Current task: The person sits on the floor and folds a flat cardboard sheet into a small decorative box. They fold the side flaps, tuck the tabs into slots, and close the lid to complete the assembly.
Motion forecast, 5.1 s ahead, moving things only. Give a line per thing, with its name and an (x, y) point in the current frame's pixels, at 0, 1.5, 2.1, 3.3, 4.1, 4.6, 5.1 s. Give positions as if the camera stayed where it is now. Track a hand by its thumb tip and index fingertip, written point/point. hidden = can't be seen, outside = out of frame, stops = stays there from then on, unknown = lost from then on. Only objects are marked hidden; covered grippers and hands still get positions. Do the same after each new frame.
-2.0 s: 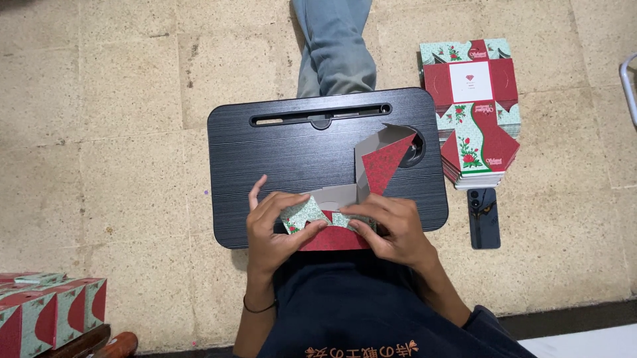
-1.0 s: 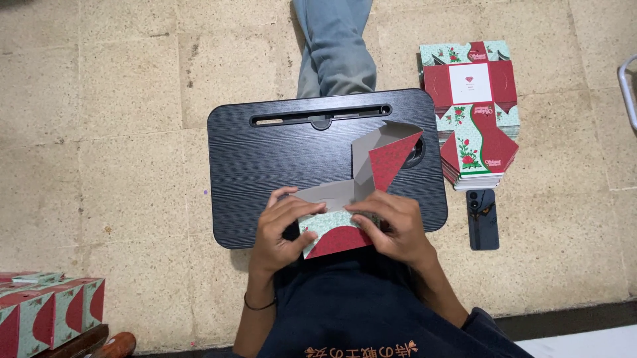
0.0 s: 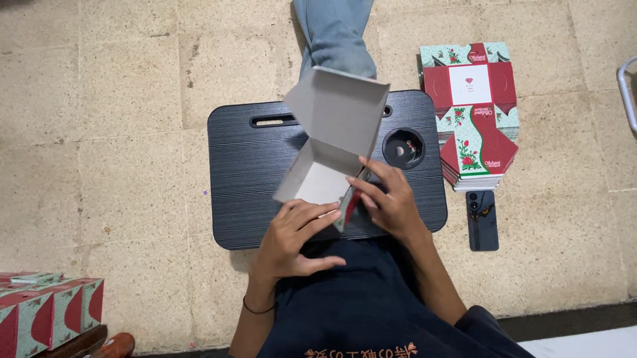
red and mint floral cardboard box: (328, 169) (339, 174) (342, 172) (349, 184) stops
left hand: (346, 255)/(340, 215) (308, 178)/(304, 163) (281, 168)/(288, 154) (320, 191)/(312, 157) (323, 200)/(315, 166) stops
right hand: (363, 190)/(349, 179) (373, 176)/(378, 165) (418, 143)/(408, 138) (385, 177)/(375, 143) (383, 189)/(377, 153) (386, 190)/(380, 154) (385, 191)/(381, 155)

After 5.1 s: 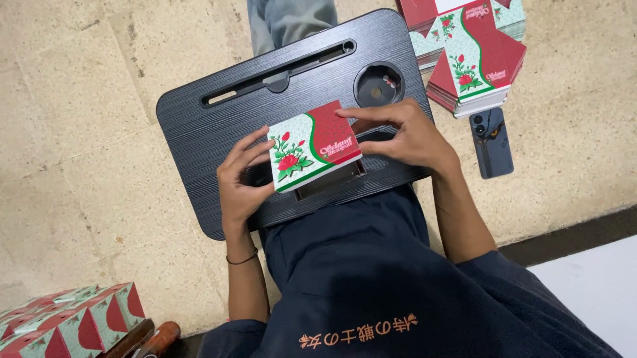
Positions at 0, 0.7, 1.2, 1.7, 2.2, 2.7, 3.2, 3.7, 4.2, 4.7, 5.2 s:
red and mint floral cardboard box: (317, 153) (315, 152) (316, 155) (315, 152) (321, 172) (320, 173) (318, 172) (316, 172) (315, 172) (315, 169) (313, 162)
left hand: (291, 178)/(273, 143) (292, 172)/(271, 140) (289, 176)/(272, 144) (311, 216)/(276, 143) (302, 222)/(269, 141) (298, 223)/(271, 143) (298, 223)/(271, 141) (297, 223)/(270, 140) (296, 222)/(271, 142) (297, 220)/(273, 144) (299, 215)/(272, 149)
right hand: (354, 152)/(339, 111) (353, 153)/(337, 112) (354, 155)/(339, 113) (352, 156)/(338, 115) (353, 160)/(341, 122) (349, 159)/(337, 120) (351, 152)/(338, 115) (351, 151)/(338, 115) (351, 161)/(338, 124) (367, 177)/(351, 153) (357, 176)/(349, 172)

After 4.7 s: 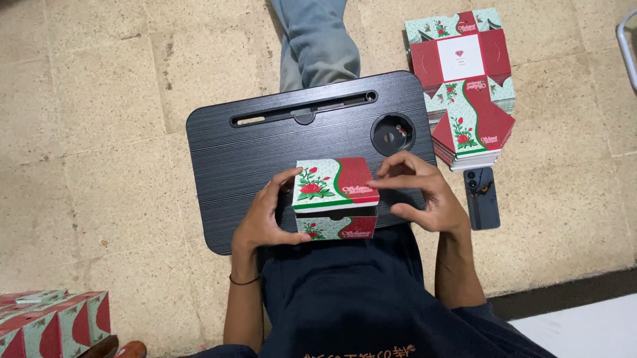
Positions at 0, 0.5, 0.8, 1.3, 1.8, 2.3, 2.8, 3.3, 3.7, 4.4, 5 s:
red and mint floral cardboard box: (335, 197) (334, 190) (330, 180) (331, 178) (334, 182) stops
left hand: (310, 243)/(299, 169) (312, 238)/(297, 173) (315, 237)/(297, 173) (315, 222)/(300, 174) (320, 226)/(298, 173) (319, 217)/(315, 202) (332, 215)/(331, 212) (329, 214)/(328, 210) (328, 211)/(321, 213) (321, 210)/(329, 198) (321, 210)/(329, 197)
right hand: (387, 209)/(373, 186) (377, 208)/(371, 203) (375, 203)/(371, 203) (377, 200)/(373, 201) (376, 197)/(377, 188) (362, 205)/(364, 167) (343, 206)/(343, 206) (351, 201)/(352, 191) (357, 195)/(348, 175) (359, 192)/(345, 166) (360, 191)/(346, 167)

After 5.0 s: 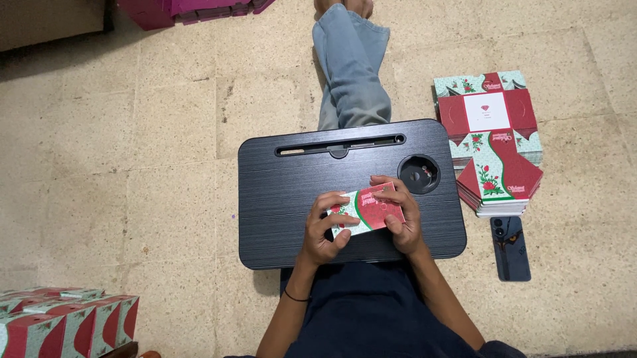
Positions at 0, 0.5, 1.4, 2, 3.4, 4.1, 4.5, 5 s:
red and mint floral cardboard box: (364, 211) (364, 211) (364, 211) (364, 210) (361, 196) (361, 194) (328, 215) (348, 249)
left hand: (350, 231)/(358, 221) (350, 233)/(357, 222) (350, 232)/(357, 222) (350, 232)/(358, 222) (338, 232)/(327, 214) (335, 233)/(321, 205) (332, 244)/(306, 201) (329, 288)/(340, 207)
right hand: (386, 218)/(375, 196) (386, 218)/(374, 196) (386, 219)/(374, 195) (387, 219)/(375, 195) (417, 199)/(410, 197) (398, 223)/(412, 205) (347, 275)/(376, 233) (374, 246)/(363, 196)

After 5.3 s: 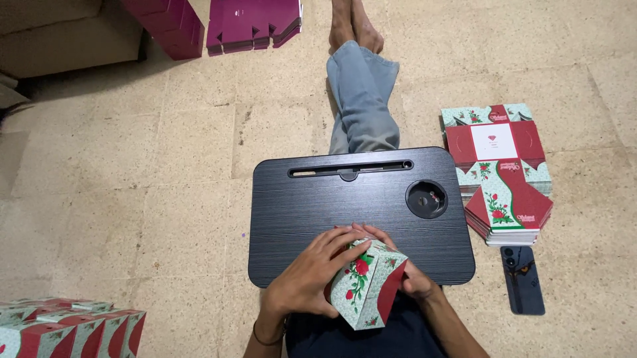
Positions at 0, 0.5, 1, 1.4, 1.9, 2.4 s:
red and mint floral cardboard box: (366, 281) (366, 276) (344, 264) (284, 263) outside outside
left hand: (343, 320)/(369, 244) (345, 323)/(362, 239) (343, 312)/(342, 230) (295, 305)/(283, 229) (62, 332)/(6, 303) outside
right hand: (406, 289)/(365, 227) (399, 283)/(369, 225) (371, 300)/(365, 225) (330, 309)/(333, 235) (337, 278)/(336, 239) (337, 279)/(336, 242)

